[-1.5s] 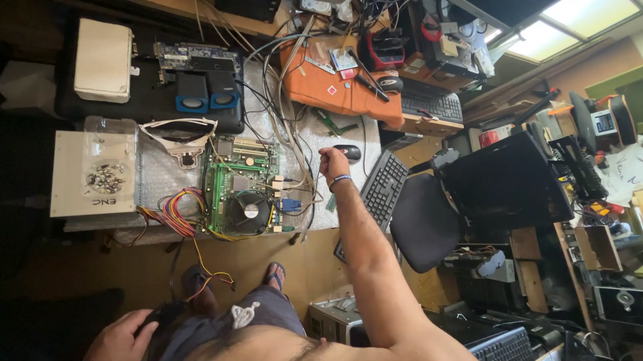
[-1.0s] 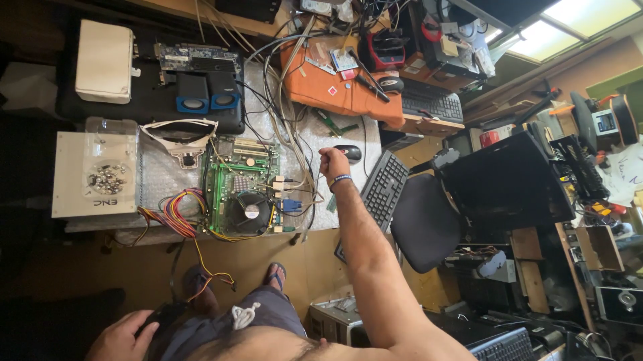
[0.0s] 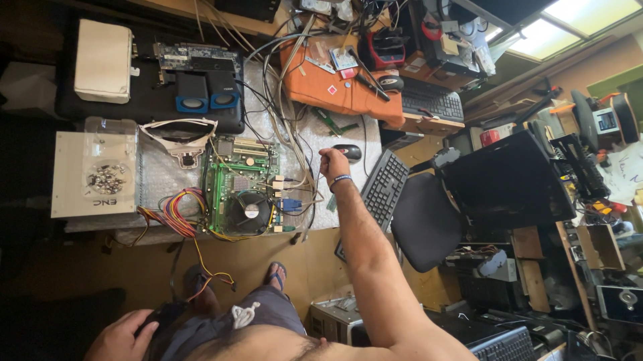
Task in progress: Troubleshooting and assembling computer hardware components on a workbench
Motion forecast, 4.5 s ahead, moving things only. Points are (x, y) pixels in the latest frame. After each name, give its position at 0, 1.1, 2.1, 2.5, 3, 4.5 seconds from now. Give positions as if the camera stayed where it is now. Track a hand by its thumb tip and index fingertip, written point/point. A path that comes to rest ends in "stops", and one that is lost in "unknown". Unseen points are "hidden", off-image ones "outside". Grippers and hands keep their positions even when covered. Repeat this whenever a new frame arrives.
black 2.5-inch drive: (164, 323) (167, 323) (207, 300) (210, 325) (222, 322) (208, 320)
yellow and red drive power cable: (209, 278) (210, 277) (243, 264) (248, 280) (257, 276) (250, 279)
black SATA data cable: (173, 276) (174, 275) (195, 260) (188, 277) stops
left hand: (153, 324)/(158, 310) (156, 323)/(159, 309) (194, 303)/(195, 297) (191, 324)/(178, 311) (197, 321)/(184, 310) (186, 318)/(173, 308)
right hand: (326, 153)/(322, 152) (335, 140)/(334, 140) (303, 153)/(291, 155) (302, 158)/(292, 165) (301, 153)/(291, 160) (301, 143)/(292, 152)

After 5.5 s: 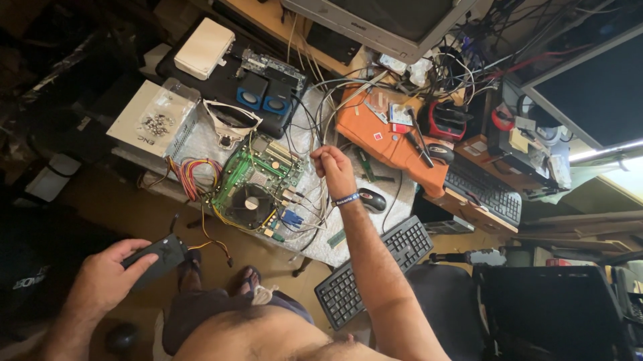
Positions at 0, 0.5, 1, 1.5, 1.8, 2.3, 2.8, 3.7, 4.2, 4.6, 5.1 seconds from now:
black 2.5-inch drive: (158, 257) (157, 257) (157, 258) (155, 260) (166, 239) (181, 221) stops
yellow and red drive power cable: (210, 241) (209, 241) (208, 240) (204, 230) (201, 222) (198, 213) (195, 203) stops
left hand: (152, 258)/(148, 246) (151, 259)/(149, 247) (151, 260)/(149, 249) (149, 266)/(150, 258) (155, 252)/(160, 237) (160, 238)/(162, 221) (87, 123)/(86, 116) (114, 132)/(112, 122) stops
right hand: (323, 154)/(313, 157) (322, 155)/(313, 158) (326, 159)/(315, 161) (344, 174)/(352, 169) (348, 208)/(351, 205) (307, 205)/(313, 195) (128, 158)/(149, 93) (119, 150)/(148, 98) stops

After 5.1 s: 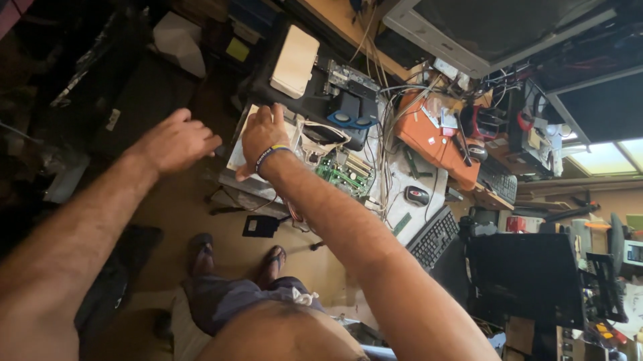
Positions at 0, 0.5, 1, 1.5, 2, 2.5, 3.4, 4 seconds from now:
black mains power cord with plug: (219, 151) (218, 150) (218, 152) (217, 151) (222, 153) (160, 99) (306, 111) (416, 102)
left hand: (214, 156)/(210, 144) (219, 156)/(204, 144) (218, 159)/(208, 149) (214, 157)/(202, 146) (219, 162)/(214, 150) (149, 111)/(126, 107) (284, 112)/(313, 83) (403, 89)/(411, 92)
right hand: (236, 179)/(256, 129) (235, 179)/(254, 122) (236, 179)/(256, 124) (234, 179)/(253, 121) (236, 180)/(254, 122) (244, 180)/(256, 121) (322, 231)/(331, 184) (385, 247)/(395, 228)

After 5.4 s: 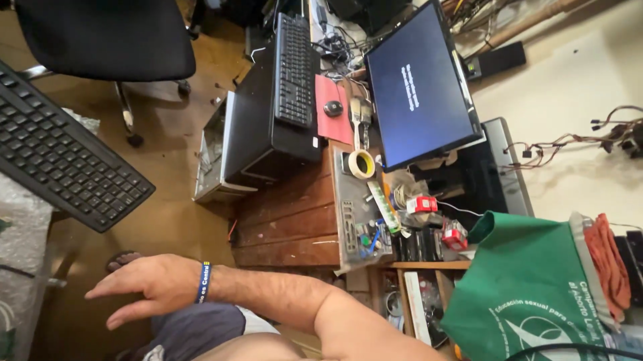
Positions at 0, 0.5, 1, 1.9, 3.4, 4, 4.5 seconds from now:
black 2.5-inch drive: (158, 282) (158, 282) (158, 282) (176, 341) (156, 356) (149, 349) outside
yellow and red drive power cable: hidden hidden hidden (201, 298) (159, 300) (169, 283) hidden
black SATA data cable: hidden hidden hidden (162, 304) (138, 323) hidden hidden
right hand: (118, 330)/(90, 299) (286, 250)/(283, 228) (237, 300)/(231, 275) (206, 334)/(199, 313) outside/(155, 352) (173, 345)/(166, 332) outside/(145, 347)

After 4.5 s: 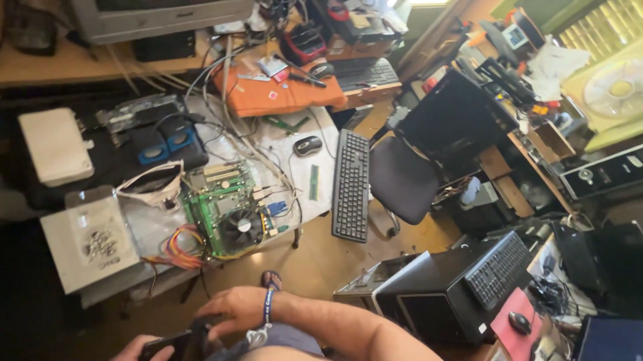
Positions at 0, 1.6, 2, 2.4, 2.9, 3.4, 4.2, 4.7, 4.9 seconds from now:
black 2.5-inch drive: (176, 347) (309, 38) (304, 40) stops
black mains power cord with plug: (166, 125) (166, 125) (166, 125) (166, 125) (166, 125) (166, 125) (160, 134) (184, 105) (190, 102)
right hand: (212, 338)/(194, 316) (321, 37)/(319, 27) (332, 55)/(330, 43) (335, 99)/(335, 92) (315, 166)/(313, 160) (289, 198)/(289, 192) (317, 210)/(316, 205) (342, 219)/(341, 215) (345, 216)/(344, 212)

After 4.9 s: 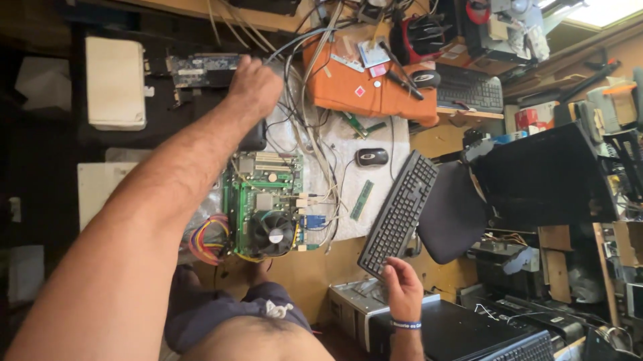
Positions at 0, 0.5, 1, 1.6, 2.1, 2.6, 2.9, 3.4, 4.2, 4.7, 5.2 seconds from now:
black mains power cord with plug: (273, 68) (70, 92) (108, 226) (137, 218) (144, 219) (149, 214) (148, 217) hidden hidden hidden hidden
left hand: (267, 98)/(267, 98) (25, 126)/(8, 91) (57, 256)/(47, 247) (84, 246)/(72, 240) (92, 243)/(78, 239) (101, 239)/(89, 238) (106, 240)/(97, 237) (23, 296)/(3, 272) (210, 323)/(204, 306) (225, 338)/(216, 320) (207, 350)/(194, 344)
right hand: (388, 267)/(389, 260) (276, 250)/(277, 233) (172, 263)/(180, 214) (171, 255)/(171, 230) (160, 259)/(160, 230) (151, 253)/(151, 233) (159, 248)/(161, 232) (289, 248)/(295, 230) (343, 283)/(340, 268) (346, 273)/(341, 259) (348, 269)/(344, 254)

